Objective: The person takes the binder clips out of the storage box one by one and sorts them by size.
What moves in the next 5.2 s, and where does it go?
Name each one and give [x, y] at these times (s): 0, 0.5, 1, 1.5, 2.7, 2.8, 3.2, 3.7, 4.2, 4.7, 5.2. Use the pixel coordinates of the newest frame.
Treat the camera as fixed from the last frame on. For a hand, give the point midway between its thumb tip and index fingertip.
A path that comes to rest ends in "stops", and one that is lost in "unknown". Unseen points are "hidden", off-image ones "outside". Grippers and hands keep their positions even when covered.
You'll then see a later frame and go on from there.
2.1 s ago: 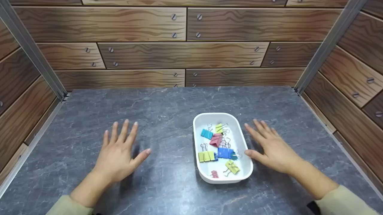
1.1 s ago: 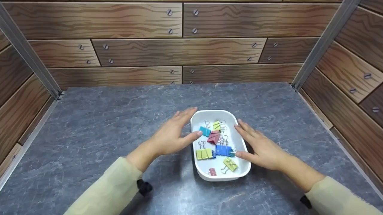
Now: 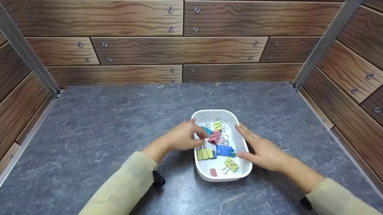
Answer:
large yellow binder clip: [205, 153] [205, 154] [205, 152] [208, 139] [166, 134] [167, 136] [170, 137] stops
left hand: [211, 142] [210, 143] [212, 142] [214, 132] [174, 124] [175, 126] [179, 129] [180, 129] [180, 129] [181, 122] [200, 120]

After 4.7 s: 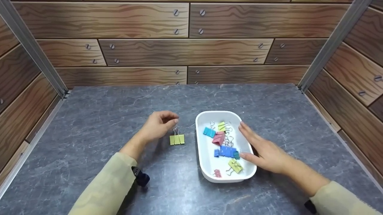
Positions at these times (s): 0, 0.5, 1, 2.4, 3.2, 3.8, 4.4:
left hand: [185, 123] [204, 121] [228, 127] [232, 135] [232, 138] [233, 129] [230, 123]

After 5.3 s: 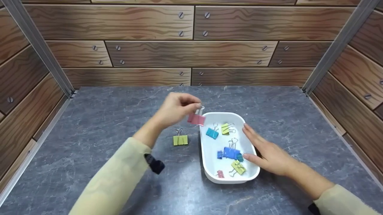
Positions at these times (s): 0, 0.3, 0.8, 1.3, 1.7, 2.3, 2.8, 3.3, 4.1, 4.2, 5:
large pink binder clip: [196, 119] [178, 122] [162, 131] [161, 138] [161, 140] stops
left hand: [206, 108] [187, 111] [170, 121] [168, 127] [168, 130] [168, 132] [168, 131] [167, 120] [229, 125] [233, 127] [239, 133]

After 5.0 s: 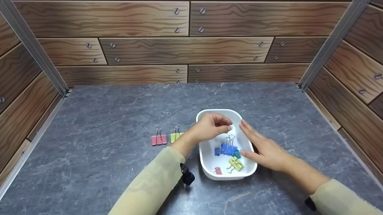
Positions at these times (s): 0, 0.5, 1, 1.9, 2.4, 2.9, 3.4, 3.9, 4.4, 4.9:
large blue binder clip: [229, 150] [229, 150] [229, 150] [229, 150] [229, 145] [227, 134] [203, 124] [165, 119] [142, 126] [140, 133]
left hand: [236, 130] [236, 131] [237, 134] [237, 138] [238, 135] [233, 122] [209, 112] [170, 107] [148, 114] [145, 121]

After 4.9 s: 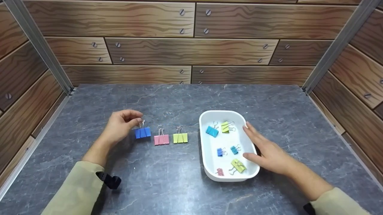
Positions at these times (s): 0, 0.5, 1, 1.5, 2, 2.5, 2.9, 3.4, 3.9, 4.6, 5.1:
large blue binder clip: [143, 133] [142, 138] stops
left hand: [149, 121] [149, 126] [149, 128] [148, 129] [151, 117] [203, 112] [225, 115] [223, 120] [223, 120] [222, 122] [224, 123]

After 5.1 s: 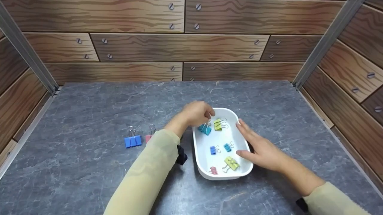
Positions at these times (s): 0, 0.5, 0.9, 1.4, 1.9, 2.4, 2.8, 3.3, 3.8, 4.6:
medium teal binder clip: [205, 129] [207, 130] [212, 126] [203, 121] [178, 127] [170, 138] [170, 146] [172, 151] [174, 154] [175, 156]
left hand: [216, 120] [218, 122] [218, 118] [211, 112] [187, 117] [178, 129] [179, 137] [181, 142] [183, 145] [183, 146]

